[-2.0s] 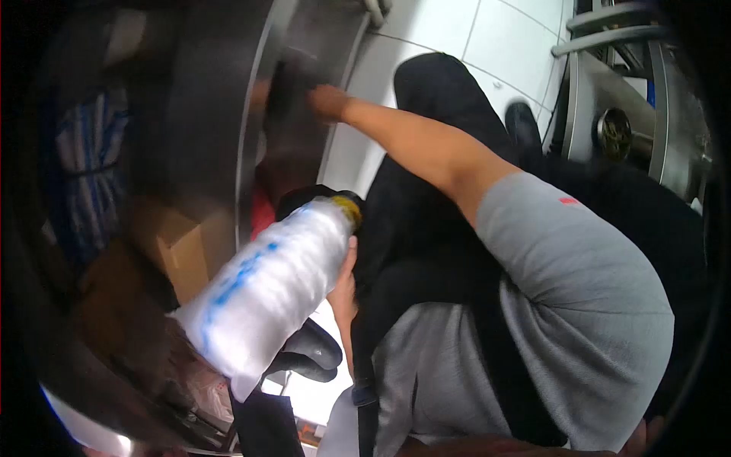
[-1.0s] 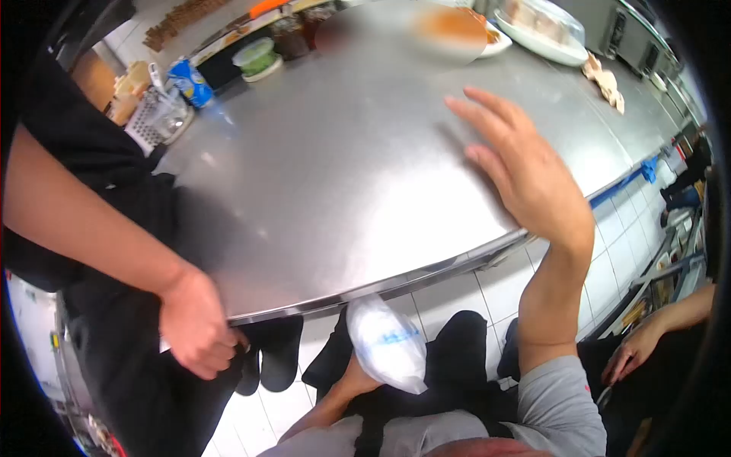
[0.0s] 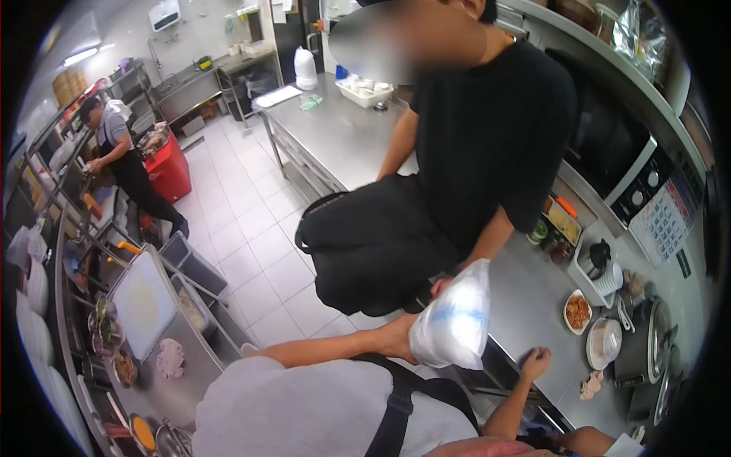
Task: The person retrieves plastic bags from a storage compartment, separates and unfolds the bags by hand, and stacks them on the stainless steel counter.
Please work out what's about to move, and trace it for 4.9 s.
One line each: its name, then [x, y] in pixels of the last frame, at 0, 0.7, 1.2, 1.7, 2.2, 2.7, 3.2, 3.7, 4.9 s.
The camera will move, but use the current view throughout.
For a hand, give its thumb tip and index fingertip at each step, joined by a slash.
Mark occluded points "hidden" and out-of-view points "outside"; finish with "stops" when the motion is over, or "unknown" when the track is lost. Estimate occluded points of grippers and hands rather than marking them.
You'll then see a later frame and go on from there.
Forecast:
tall plastic-wrapped bottle: [452, 323] [254, 157] [233, 126] [241, 102] [245, 90] [271, 80] [299, 69] [306, 66] [306, 66]
flat pack of plastic bags: [278, 97] [278, 97] [278, 97] [278, 97] [278, 97] [278, 97] [278, 97] [278, 95] [268, 86]
left hand: [426, 364]/[441, 334] [277, 219]/[282, 200] [243, 166]/[247, 155] [243, 131]/[248, 123] [231, 119]/[244, 112] [234, 125]/[240, 124] [254, 95]/[258, 90] [271, 93]/[279, 87] [222, 116]/[223, 120]
right hand: [538, 349]/[541, 349] [269, 224]/[286, 199] [241, 181]/[256, 170] [243, 145]/[254, 137] [238, 119]/[252, 115] [265, 105]/[277, 104] [294, 90]/[305, 90] [278, 101]/[284, 103] [235, 95]/[237, 95]

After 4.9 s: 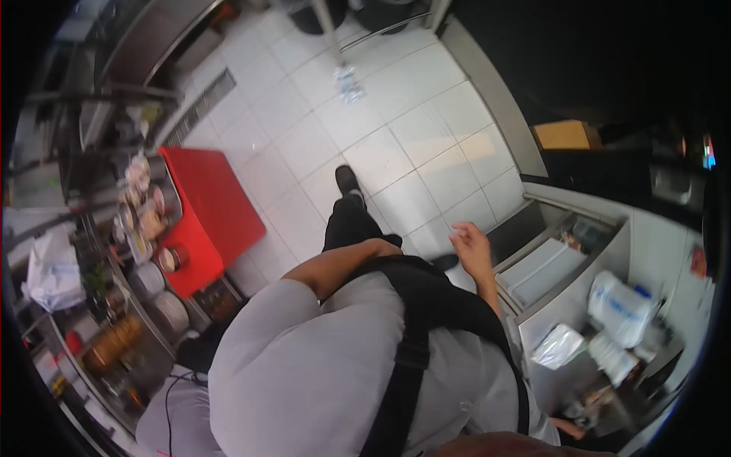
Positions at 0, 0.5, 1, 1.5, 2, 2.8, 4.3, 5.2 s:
small clear plastic scrap with blue print: [348, 85] [348, 85] [348, 85] [307, 81] [252, 32] [261, 14] hidden hidden
left hand: [396, 271]/[398, 273] [302, 205]/[291, 195] [293, 192]/[278, 190] [240, 46]/[239, 49] [172, 8]/outside outside [307, 153]/[317, 157] [391, 308]/[389, 306]
right hand: [452, 237]/[453, 228] [365, 127]/[365, 121] [354, 104]/[350, 98] [257, 26]/[253, 24] [154, 2]/[151, 1] [280, 6]/[286, 8] [276, 219]/[274, 215] [328, 328]/[327, 324]

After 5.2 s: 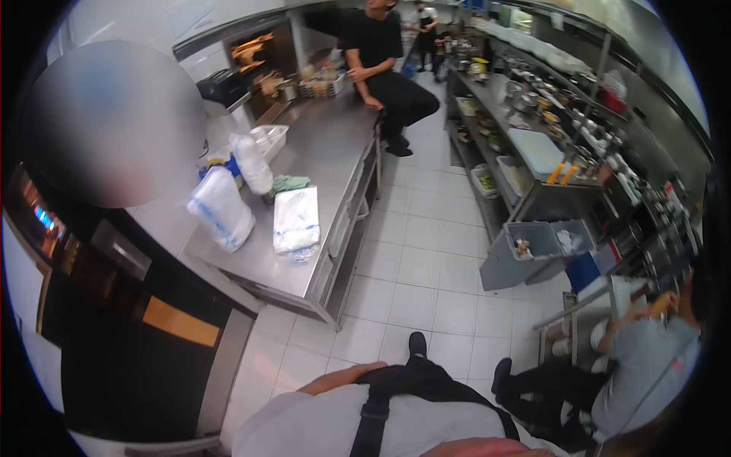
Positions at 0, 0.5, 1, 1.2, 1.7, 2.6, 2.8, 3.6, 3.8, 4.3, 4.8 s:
flat pack of plastic bags: [296, 221] [296, 221] [304, 202] [310, 188] [310, 169] [300, 205] [298, 201] [307, 193] stops
single clear plastic bag with blue print: hidden hidden hidden hidden hidden hidden [323, 197] [288, 160] [273, 164] [277, 166] [269, 168]
left hand: [390, 381]/[392, 380] [344, 267]/[332, 263] [300, 225]/[289, 227] [316, 215]/[297, 209] [321, 185]/[319, 185] [314, 221]/[292, 206] [300, 224]/[276, 217] [278, 169]/[275, 172] [265, 174]/[260, 178] [265, 133]/[259, 130] [254, 150]/[251, 154]
right hand: [461, 386]/[460, 388] [462, 248]/[462, 252] [341, 223]/[338, 217] [335, 210]/[332, 197] [333, 191]/[327, 191] [325, 196]/[321, 200] [320, 184]/[318, 189] [291, 134]/[291, 134] [287, 139]/[286, 139] [263, 129]/[263, 132] [263, 131]/[265, 136]

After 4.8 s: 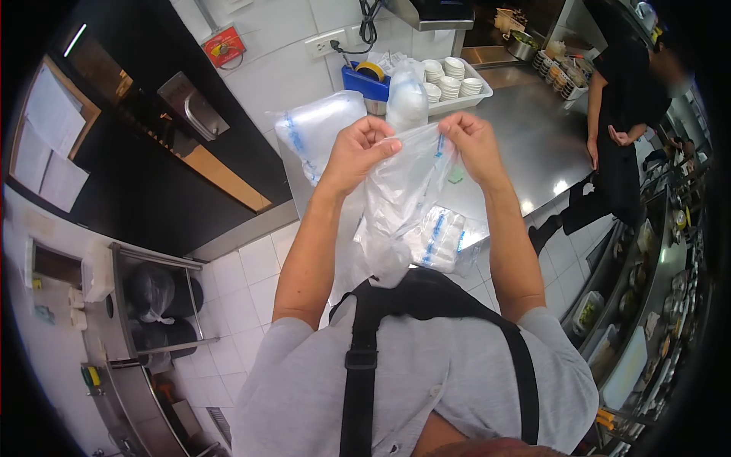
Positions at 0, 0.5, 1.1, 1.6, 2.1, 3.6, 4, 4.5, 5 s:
tall plastic-wrapped bottle: [408, 95] [408, 95] [408, 95] [391, 94] [380, 90] stops
single clear plastic bag with blue print: [402, 192] [345, 217] [344, 215] [330, 201] [320, 201] [358, 210] [357, 176] [333, 178] [344, 195]
left hand: [401, 145]/[392, 146] [331, 150]/[322, 147] [319, 184]/[317, 188] [311, 166]/[309, 166] [305, 178]/[306, 178] [324, 162]/[315, 174] [323, 145]/[323, 147] [264, 179]/[272, 180] [280, 204]/[282, 204]
right hand: [442, 121]/[438, 129] [388, 146]/[390, 140] [409, 152]/[426, 132] [380, 134]/[410, 110] [373, 154]/[378, 139] [370, 143]/[376, 154] [369, 160]/[372, 144] [405, 180]/[399, 175] [417, 159]/[414, 170]

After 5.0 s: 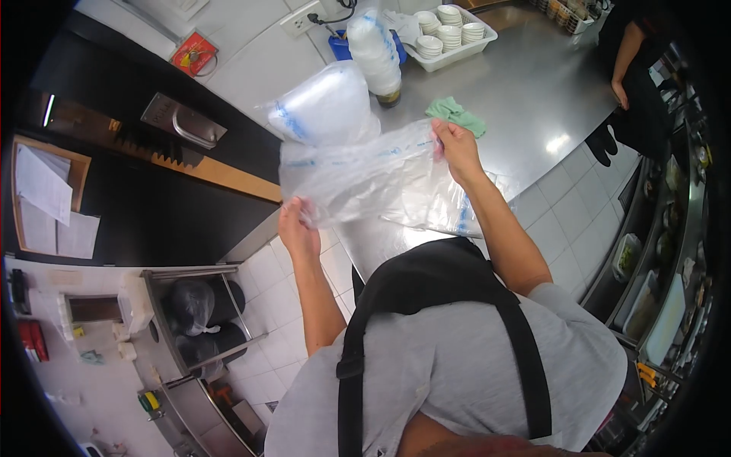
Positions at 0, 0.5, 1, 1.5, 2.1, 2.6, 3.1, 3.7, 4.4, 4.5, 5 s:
single clear plastic bag with blue print: [360, 177] [354, 172] [371, 212] [356, 190] [368, 186] [380, 181] [382, 190] [342, 189] [333, 195] [332, 195] [327, 194]
left hand: [293, 200]/[295, 200] [303, 208]/[309, 207] [303, 177]/[314, 180] [352, 161]/[340, 167] [346, 173]/[342, 171] [345, 163]/[345, 176] [364, 191]/[359, 192] [227, 139]/[224, 137] [203, 93]/[173, 100] [205, 93]/[175, 97] [214, 88]/[175, 97]
right hand: [433, 122]/[431, 135] [427, 116]/[418, 108] [423, 137]/[418, 110] [388, 133]/[399, 142] [398, 152]/[400, 156] [411, 156]/[417, 165] [410, 137]/[406, 143] [383, 146]/[379, 151] [375, 167]/[371, 171] [374, 168]/[371, 171] [362, 168]/[360, 171]

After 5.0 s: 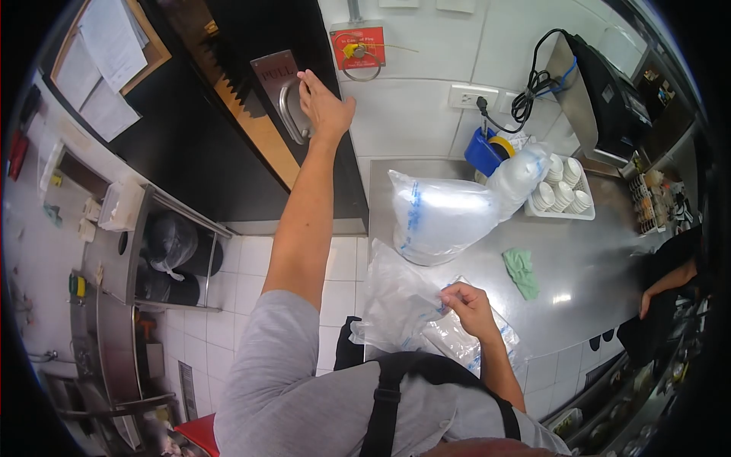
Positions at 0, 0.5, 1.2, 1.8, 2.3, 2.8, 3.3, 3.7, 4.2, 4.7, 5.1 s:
single clear plastic bag with blue print: [399, 297] [393, 298] [392, 302] [412, 317] [446, 358] [463, 353] [453, 307] [428, 240] [430, 215] [437, 209] [443, 220]
left hand: [351, 97]/[306, 72] [351, 98]/[303, 72] [343, 99]/[301, 72] [372, 140]/[368, 113] [456, 329]/[452, 323] [448, 347]/[435, 327] [405, 278]/[407, 283] [401, 179]/[408, 183] [399, 215]/[397, 220] [399, 199]/[397, 187] [380, 229]/[396, 209]
right hand: [444, 297]/[440, 297] [442, 298]/[439, 299] [444, 301]/[441, 304] [456, 318]/[449, 316] [486, 331]/[480, 328] [516, 339]/[508, 334] [521, 286]/[512, 293] [487, 196]/[485, 213] [470, 218]/[467, 223] [436, 247]/[455, 216] [464, 261]/[486, 239]

